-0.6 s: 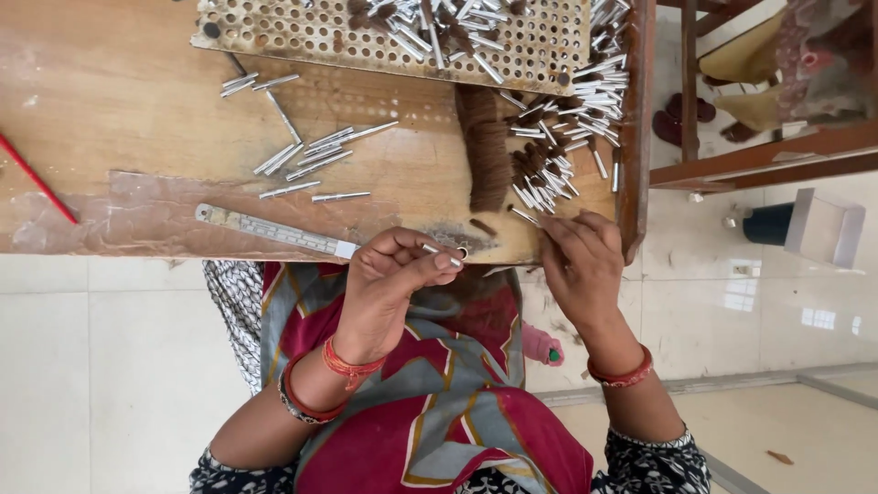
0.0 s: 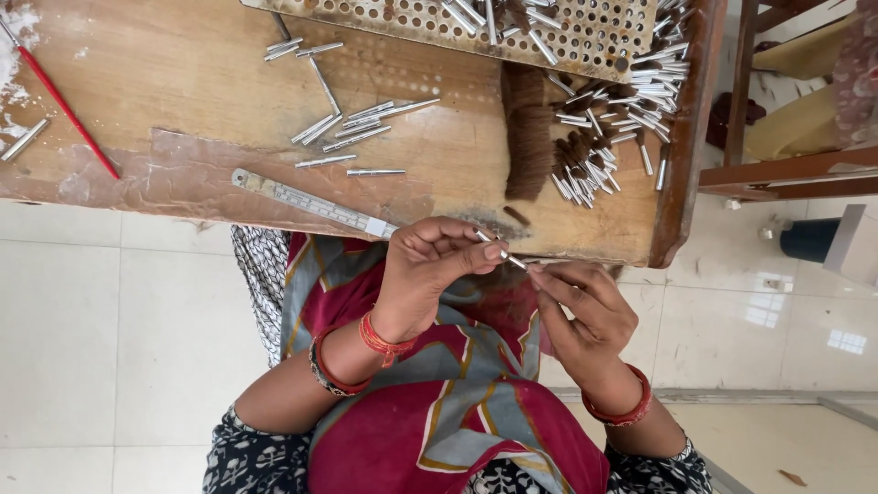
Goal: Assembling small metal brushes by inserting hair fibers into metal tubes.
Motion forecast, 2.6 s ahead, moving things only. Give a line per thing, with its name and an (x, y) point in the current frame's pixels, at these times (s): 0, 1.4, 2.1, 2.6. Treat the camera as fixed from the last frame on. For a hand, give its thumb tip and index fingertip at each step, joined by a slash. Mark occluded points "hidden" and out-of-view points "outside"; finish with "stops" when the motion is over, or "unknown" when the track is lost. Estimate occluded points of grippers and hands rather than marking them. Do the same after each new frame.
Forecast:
small silver metal tube: (497, 248) (505, 279) (484, 279) (438, 264)
thin wooden stick: (551, 274) (592, 227) stops
left hand: (482, 251)/(480, 236) (502, 292)/(501, 275) (475, 300)/(463, 282) (364, 257)/(375, 228)
right hand: (535, 283)/(538, 270) (517, 277)/(521, 273) (490, 288)/(496, 279) (451, 273)/(443, 258)

